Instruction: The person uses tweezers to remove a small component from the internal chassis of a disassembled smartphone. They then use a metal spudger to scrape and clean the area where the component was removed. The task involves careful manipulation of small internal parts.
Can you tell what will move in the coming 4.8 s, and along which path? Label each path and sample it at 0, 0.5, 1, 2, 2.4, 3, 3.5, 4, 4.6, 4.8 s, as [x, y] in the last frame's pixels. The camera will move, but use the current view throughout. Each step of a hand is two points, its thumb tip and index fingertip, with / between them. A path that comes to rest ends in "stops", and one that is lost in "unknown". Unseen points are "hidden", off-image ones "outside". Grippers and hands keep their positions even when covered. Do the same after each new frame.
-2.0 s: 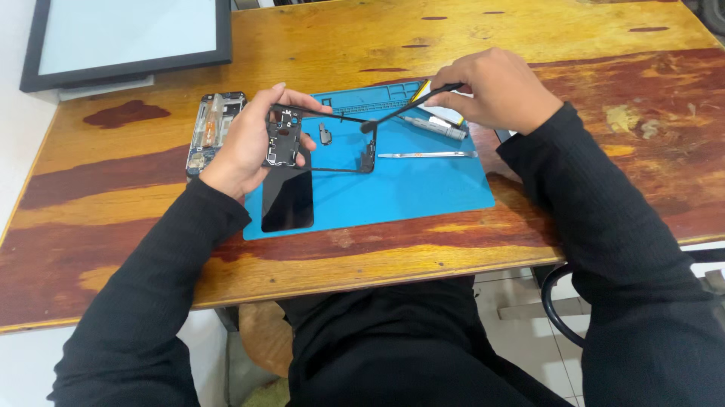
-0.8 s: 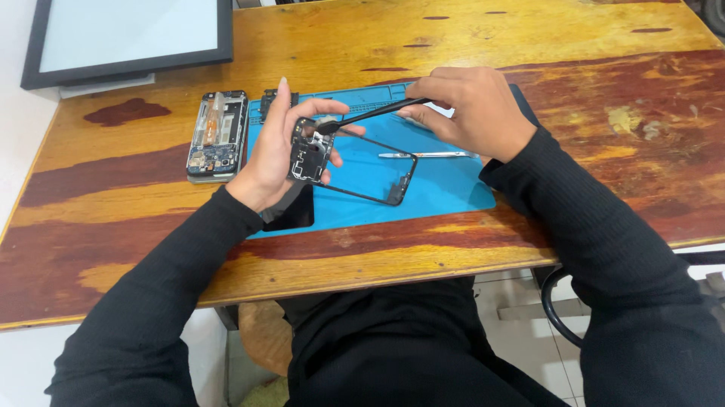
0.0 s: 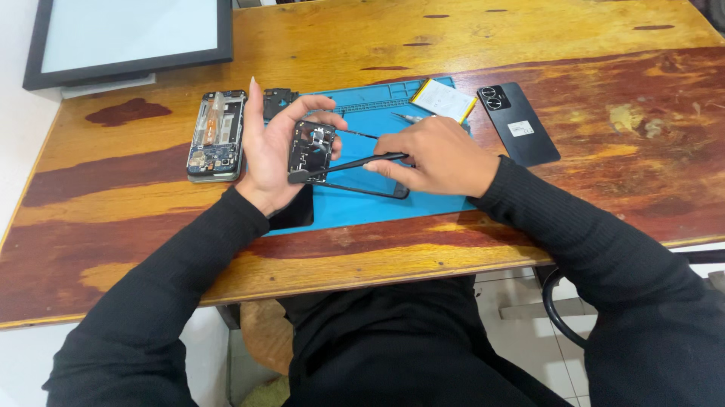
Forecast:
black plastic phone midframe: [348, 161] [344, 144] [340, 146] [313, 119] [342, 143] [363, 180] [364, 188] [385, 142] [394, 103] [382, 119]
black cleaning brush: [349, 165] [341, 171] [392, 153] [387, 143] [400, 146] stops
phone chassis with orange flex cable: [216, 132] [216, 132] [216, 132] [216, 132] [216, 132] [222, 129] [224, 128] [275, 115] [386, 198] [387, 198]
left hand: [246, 82]/[333, 107] [231, 83]/[311, 103] [273, 83]/[315, 111] [255, 76]/[274, 73] [291, 91]/[301, 85] [277, 101]/[250, 75] [246, 131]/[195, 109] [288, 148]/[266, 83] [381, 232]/[399, 175] [384, 233]/[395, 176]
right hand: [373, 171]/[383, 160] [367, 178]/[379, 173] [414, 158]/[423, 154] [411, 151]/[416, 134] [420, 85]/[411, 88] [386, 208]/[368, 144] [386, 217]/[368, 153] [409, 176]/[394, 108] [400, 137]/[413, 78] [393, 151]/[404, 93]

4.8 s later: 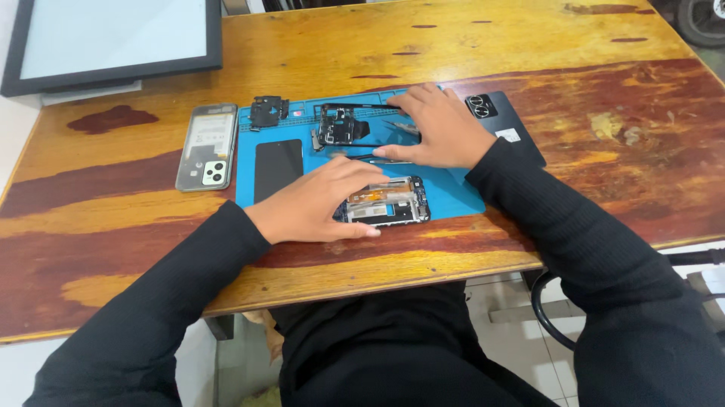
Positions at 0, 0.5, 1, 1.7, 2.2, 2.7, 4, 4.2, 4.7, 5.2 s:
black plastic phone midframe: [369, 125] [359, 147] [312, 121] [310, 133] stops
flat metal spudger: [394, 162] [394, 162] [394, 162] [394, 162] [394, 162] [394, 162] [414, 148] [406, 158] [396, 160] [391, 162]
left hand: [372, 237]/[383, 181] [328, 178]/[321, 121] [290, 150]/[279, 106] [356, 232]/[360, 200] [355, 232]/[360, 219] [359, 236]/[359, 219] [349, 250]/[365, 224] stops
right hand: [380, 157]/[391, 101] [370, 176]/[372, 112] [412, 127]/[423, 115] [404, 129]/[410, 121] [405, 221]/[398, 176] [399, 220]/[395, 176] [415, 166]/[414, 153] [408, 167]/[398, 165] [414, 167]/[410, 165] [407, 170]/[405, 171]

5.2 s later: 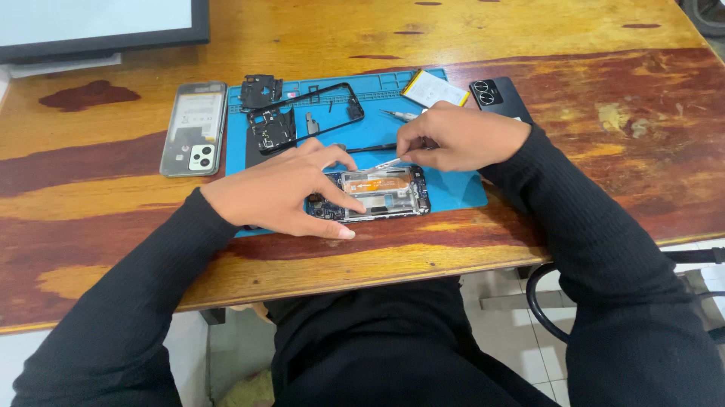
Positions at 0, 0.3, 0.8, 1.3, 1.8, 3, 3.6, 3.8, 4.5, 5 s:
flat metal spudger: [404, 158] [403, 160] [402, 159] [392, 167] [383, 171] [378, 182] [398, 170] [405, 170] stops
right hand: [409, 159]/[407, 160] [404, 161]/[406, 162] [393, 166]/[401, 166] [386, 168]/[404, 170] [380, 182]/[368, 173] [377, 189]/[364, 168] [395, 185]/[393, 167] [403, 174]/[401, 172] [411, 167]/[408, 163] [410, 170]/[407, 170]

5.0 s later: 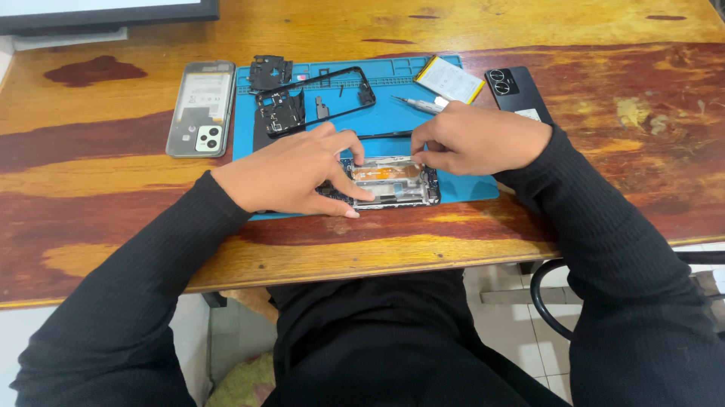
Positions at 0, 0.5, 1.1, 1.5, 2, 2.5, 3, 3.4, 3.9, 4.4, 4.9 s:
flat metal spudger: [417, 157] [413, 162] [400, 166] [388, 165] [390, 162] [375, 160] [380, 163] [380, 164] [391, 167] [403, 154] [393, 159]
right hand: [422, 158]/[419, 158] [417, 164]/[414, 165] [404, 168]/[413, 171] [391, 169]/[403, 157] [393, 163]/[406, 156] [377, 172]/[379, 158] [379, 177]/[380, 166] [378, 172]/[381, 160] [385, 186]/[376, 176] [413, 155]/[387, 149] [415, 160]/[383, 159]

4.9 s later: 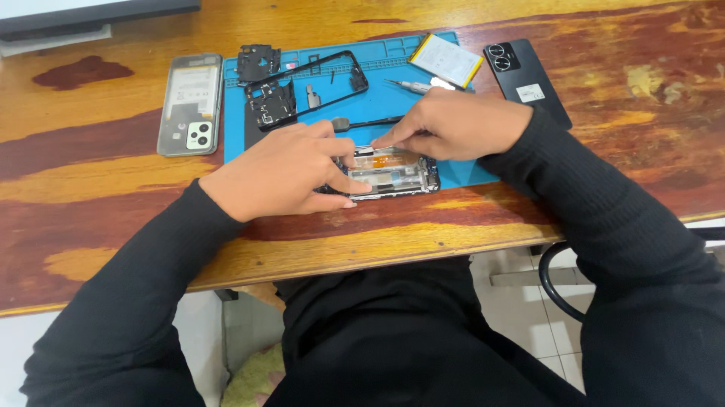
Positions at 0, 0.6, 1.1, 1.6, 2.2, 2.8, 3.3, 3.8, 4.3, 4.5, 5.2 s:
flat metal spudger: [387, 146] [398, 141] [407, 115] [412, 118] [417, 115] [411, 136] stops
left hand: [346, 209]/[363, 191] [348, 208]/[369, 191] [348, 211]/[367, 191] [354, 212]/[371, 190] [354, 211]/[374, 189] [350, 208]/[364, 190] [352, 205]/[363, 167] stops
right hand: [410, 145]/[378, 146] [416, 138]/[386, 138] [414, 119]/[393, 110] [408, 128]/[415, 122] [408, 133]/[438, 118] [400, 153]/[427, 129] [400, 154]/[422, 136] [396, 152]/[421, 138] [397, 150]/[422, 136] [396, 151]/[419, 137] [397, 152]/[415, 140]

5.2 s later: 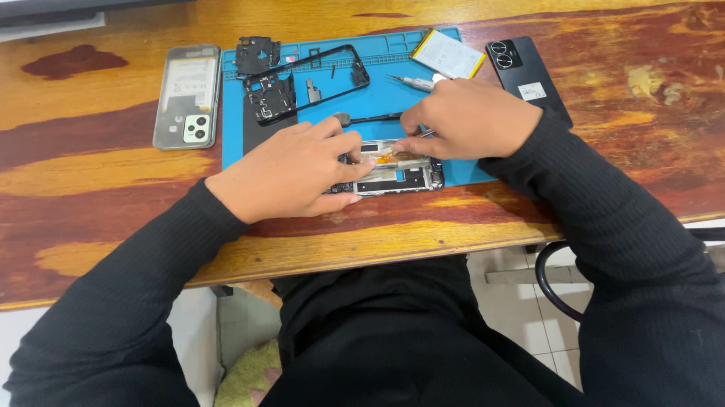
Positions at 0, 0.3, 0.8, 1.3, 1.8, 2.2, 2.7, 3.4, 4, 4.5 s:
flat metal spudger: [420, 136] [417, 138] [419, 138] [414, 142] [413, 142] [413, 143] [396, 153] [395, 154] [386, 154] [385, 155]
right hand: [401, 150]/[418, 138] [393, 153]/[419, 143] [398, 153]/[424, 147] [398, 153]/[420, 146] [393, 155]/[418, 146] [397, 156]/[427, 150] [394, 157]/[420, 153] stops

